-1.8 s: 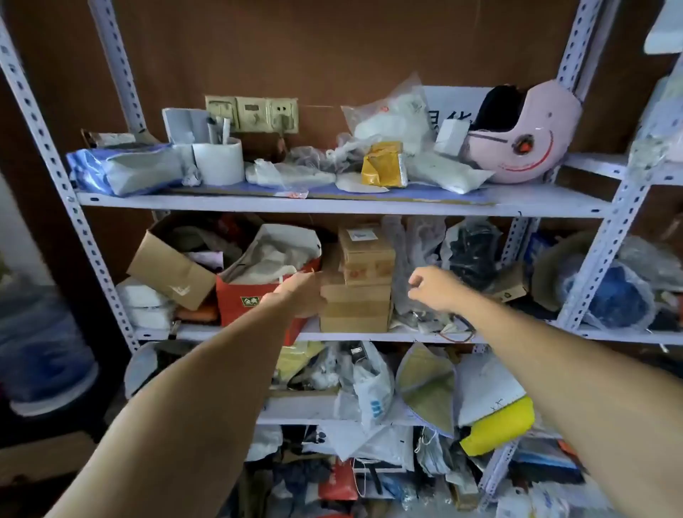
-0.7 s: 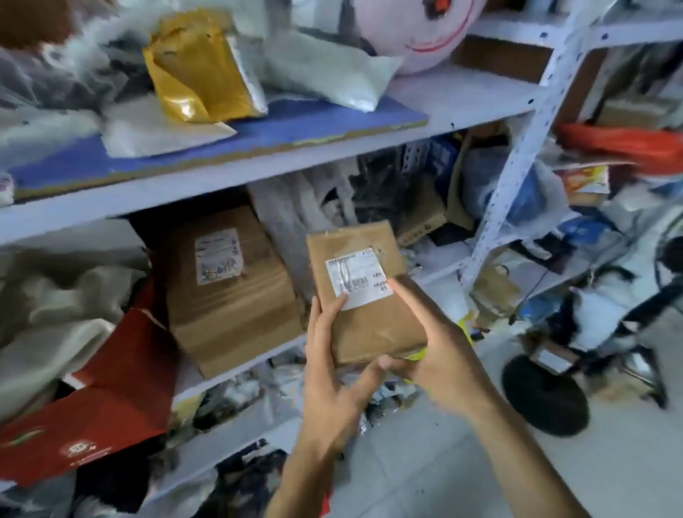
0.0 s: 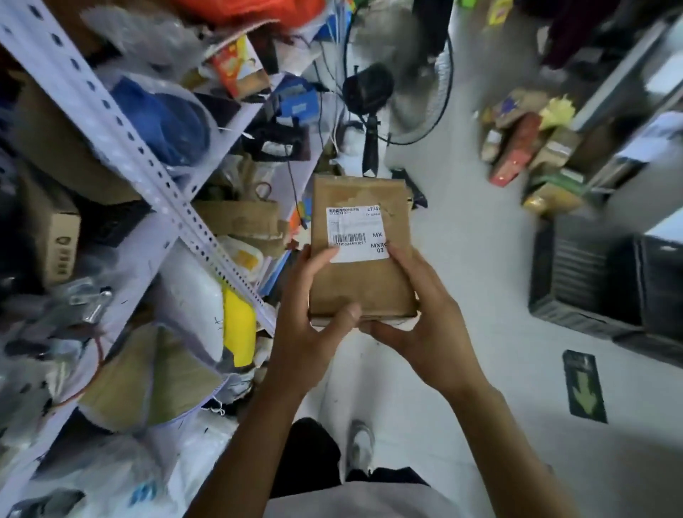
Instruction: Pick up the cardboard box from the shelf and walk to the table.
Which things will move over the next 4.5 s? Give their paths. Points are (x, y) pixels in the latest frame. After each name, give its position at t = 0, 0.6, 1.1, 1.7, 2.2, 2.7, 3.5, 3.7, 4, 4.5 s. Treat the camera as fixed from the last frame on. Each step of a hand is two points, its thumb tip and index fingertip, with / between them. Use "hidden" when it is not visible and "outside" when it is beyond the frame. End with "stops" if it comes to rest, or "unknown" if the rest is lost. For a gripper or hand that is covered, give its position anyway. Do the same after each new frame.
small sealed cardboard box: (362, 251) (538, 157) outside outside outside outside outside outside outside outside
left hand: (353, 303)/(339, 247) (509, 195)/(518, 160) outside outside outside outside outside outside outside outside
right hand: (361, 321)/(390, 242) (507, 211)/(561, 170) outside outside outside outside outside outside outside outside

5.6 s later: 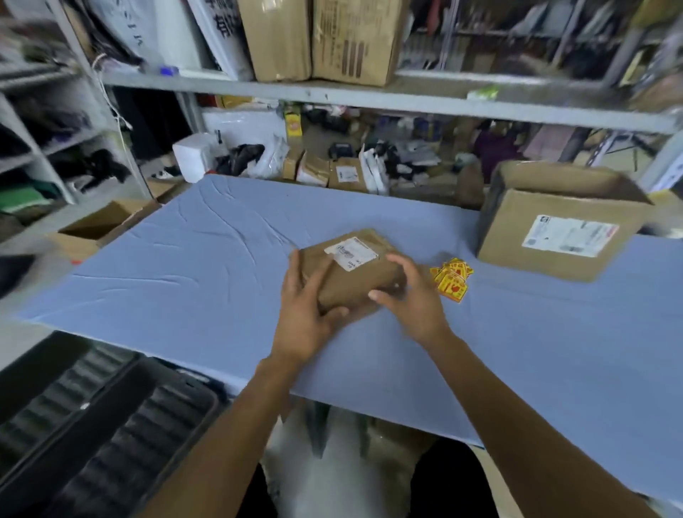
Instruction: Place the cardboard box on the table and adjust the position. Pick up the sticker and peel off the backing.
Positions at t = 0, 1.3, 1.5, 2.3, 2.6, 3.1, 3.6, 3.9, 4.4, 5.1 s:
small sealed cardboard box: (350, 276) (347, 256) stops
single yellow and red sticker: hidden (454, 276) (452, 278) (464, 275) (443, 301) (381, 325) (388, 323) (386, 329) (387, 332) (386, 335)
left hand: (353, 308)/(329, 257) (459, 291)/(438, 272) (453, 292)/(448, 268) (446, 285)/(438, 266) (439, 305)/(438, 288) (371, 324)/(360, 309) (382, 331)/(382, 326) (381, 331)/(383, 327) (384, 335)/(386, 328) (385, 338)/(387, 336)
right hand: (369, 295)/(382, 256) (448, 290)/(462, 257) (450, 290)/(453, 263) (475, 273)/(477, 281) (454, 302)/(457, 305) (396, 318)/(392, 324) (392, 325)/(385, 330) stops

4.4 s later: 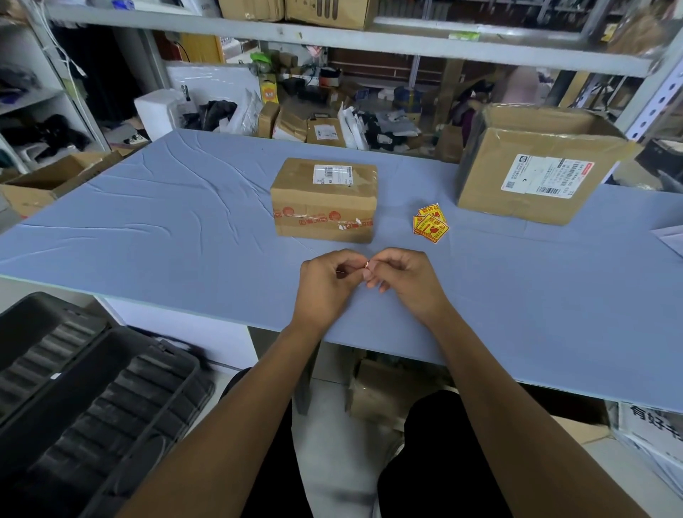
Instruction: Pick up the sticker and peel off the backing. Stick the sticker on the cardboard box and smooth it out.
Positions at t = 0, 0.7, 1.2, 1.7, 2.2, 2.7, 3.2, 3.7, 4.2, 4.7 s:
single yellow and red sticker: (367, 268) (366, 271) (366, 272) (365, 273) (365, 274) (366, 274) (365, 260) (364, 261) (355, 251) (353, 220)
white sticker backing paper: hidden hidden hidden hidden hidden hidden (396, 263) (442, 277) stops
left hand: (364, 271)/(366, 264) (365, 273)/(367, 270) (362, 268)/(366, 271) (361, 270)/(364, 270) (361, 273)/(365, 272) (366, 273)/(366, 271) (339, 258)/(347, 261) (342, 260)/(347, 264) (342, 247)/(336, 236) (341, 215)/(325, 214)
right hand: (373, 266)/(365, 269) (370, 264)/(365, 269) (372, 269)/(366, 274) (373, 268)/(365, 271) (375, 270)/(365, 273) (373, 270)/(365, 274) (418, 272)/(417, 278) (368, 270)/(373, 272) (371, 252)/(368, 256) (362, 214)/(365, 229)

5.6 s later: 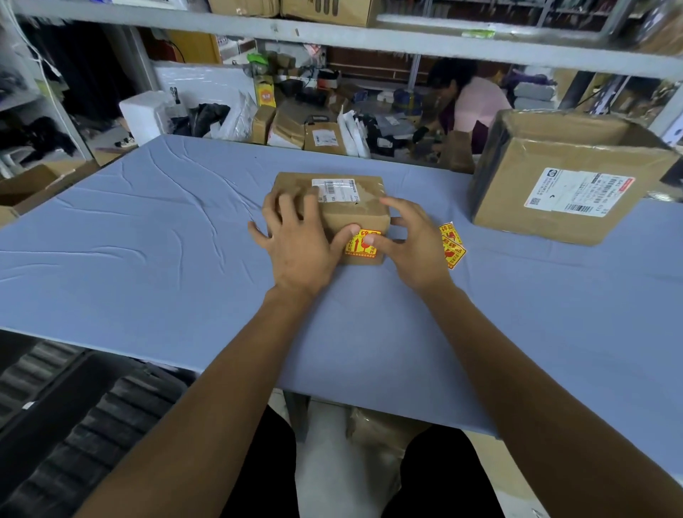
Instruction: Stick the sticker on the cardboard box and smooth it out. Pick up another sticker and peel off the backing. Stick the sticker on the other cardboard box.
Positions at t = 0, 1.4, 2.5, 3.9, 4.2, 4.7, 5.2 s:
small sealed cardboard box: (331, 216) (331, 216) (331, 216) (331, 216) (330, 216) (328, 218) (419, 244)
single yellow and red sticker: (363, 244) (364, 242) (364, 242) hidden hidden (364, 240) (462, 277)
left hand: (354, 221)/(311, 200) (355, 262)/(332, 221) (437, 317)/(439, 315) (563, 98)/(572, 102) (519, 112)/(526, 115) (311, 238)/(289, 181) (386, 269)/(377, 204)
right hand: (367, 235)/(381, 199) (398, 250)/(406, 212) (441, 325)/(438, 319) (634, 126)/(624, 135) (621, 126)/(611, 135) (363, 239)/(373, 188) (463, 277)/(478, 220)

